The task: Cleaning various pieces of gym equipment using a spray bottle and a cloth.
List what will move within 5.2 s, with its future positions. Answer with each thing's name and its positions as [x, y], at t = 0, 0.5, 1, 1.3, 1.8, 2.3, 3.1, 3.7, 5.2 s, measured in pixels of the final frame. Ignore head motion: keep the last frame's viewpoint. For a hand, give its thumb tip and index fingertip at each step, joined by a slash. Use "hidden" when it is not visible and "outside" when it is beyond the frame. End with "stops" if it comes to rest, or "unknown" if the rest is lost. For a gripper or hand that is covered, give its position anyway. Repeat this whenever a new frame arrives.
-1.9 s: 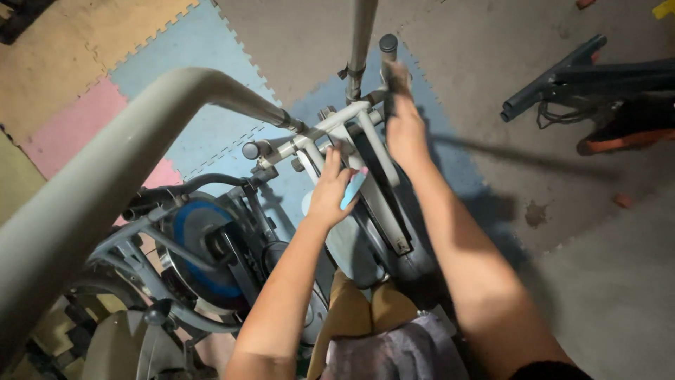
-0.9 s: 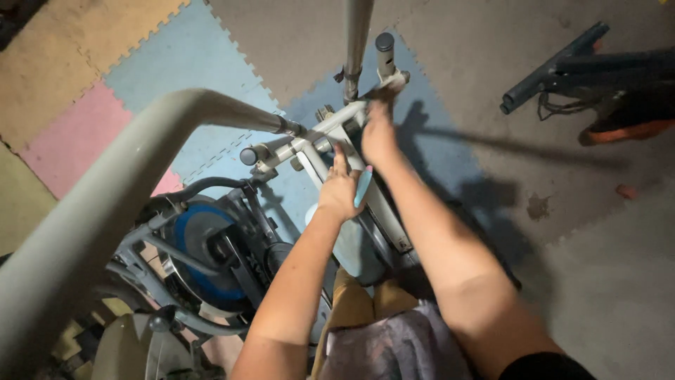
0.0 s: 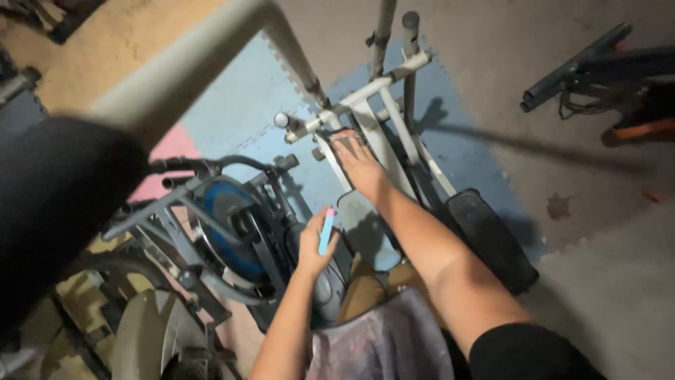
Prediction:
spray bottle with blue and pink head: [325, 233] [336, 240] [298, 226] [269, 232] [286, 216] [299, 193] [320, 198] [363, 217] [328, 154]
dark cleaning cloth: [344, 137] [361, 192] [320, 147] [155, 133] outside [300, 61] [335, 92] [382, 182] [391, 37]
left hand: [336, 233]/[330, 208] [347, 240]/[341, 219] [313, 217]/[293, 189] [286, 224]/[269, 192] [302, 212]/[293, 182] [314, 185]/[309, 153] [333, 200]/[323, 170] [375, 222]/[360, 199] [340, 155]/[339, 119]
right hand: [351, 167]/[340, 149] [373, 187]/[364, 188] [338, 170]/[336, 106] [116, 193]/outside [194, 10]/outside [270, 64]/[283, 63] [332, 111]/[332, 106] [393, 194]/[376, 180] [383, 58]/[383, 48]

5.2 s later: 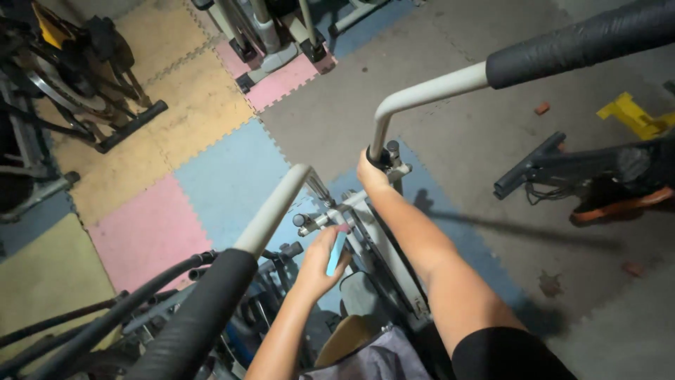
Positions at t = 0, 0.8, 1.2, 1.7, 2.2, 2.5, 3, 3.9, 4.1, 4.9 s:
spray bottle with blue and pink head: [336, 254] [347, 291] [348, 306] [416, 337] [455, 360] outside outside outside outside outside
dark cleaning cloth: [378, 158] [370, 257] [370, 295] [454, 328] [503, 360] outside outside outside outside outside
left hand: [346, 254]/[345, 228] [356, 296]/[345, 275] [357, 310]/[343, 292] [428, 343]/[425, 313] [459, 373]/[472, 347] outside outside outside outside outside
right hand: [372, 173]/[372, 165] [381, 266]/[373, 256] [369, 299]/[355, 289] [454, 328]/[431, 311] [506, 358]/[483, 337] outside outside outside outside outside

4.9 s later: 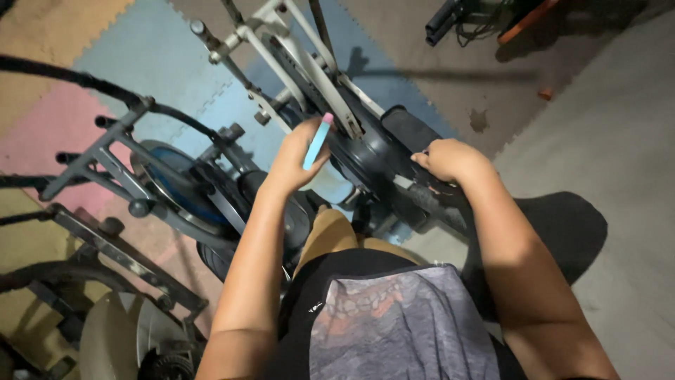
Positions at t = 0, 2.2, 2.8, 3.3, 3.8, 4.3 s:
spray bottle with blue and pink head: [316, 146] outside outside outside outside outside
dark cleaning cloth: [437, 177] hidden hidden outside outside outside
left hand: [327, 149]/[331, 125] outside outside outside outside outside

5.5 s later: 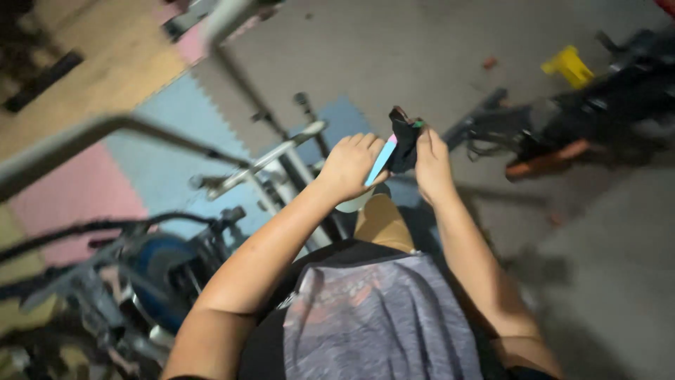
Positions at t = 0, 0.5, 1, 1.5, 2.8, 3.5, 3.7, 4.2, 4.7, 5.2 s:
spray bottle with blue and pink head: [378, 165] [453, 139] [531, 74] [523, 54] [496, 43] [588, 29] [602, 16] outside outside outside
dark cleaning cloth: [405, 139] [542, 118] [615, 77] [602, 79] [584, 84] [580, 80] [583, 76] [577, 83] [577, 84] [621, 70]
left hand: [387, 174]/[380, 148] [456, 144]/[462, 128] [530, 84]/[548, 59] [524, 62]/[535, 39] [500, 50]/[503, 27] [588, 36]/[604, 5] [604, 27]/outside outside outside outside
right hand: [423, 130]/[411, 127] [540, 119]/[548, 115] [606, 76]/[620, 82] [595, 82]/[608, 82] [584, 95]/[596, 75] [582, 78]/[591, 71] [583, 77]/[592, 70] [582, 77]/[584, 86] [581, 80]/[579, 91] [622, 62]/[616, 71]

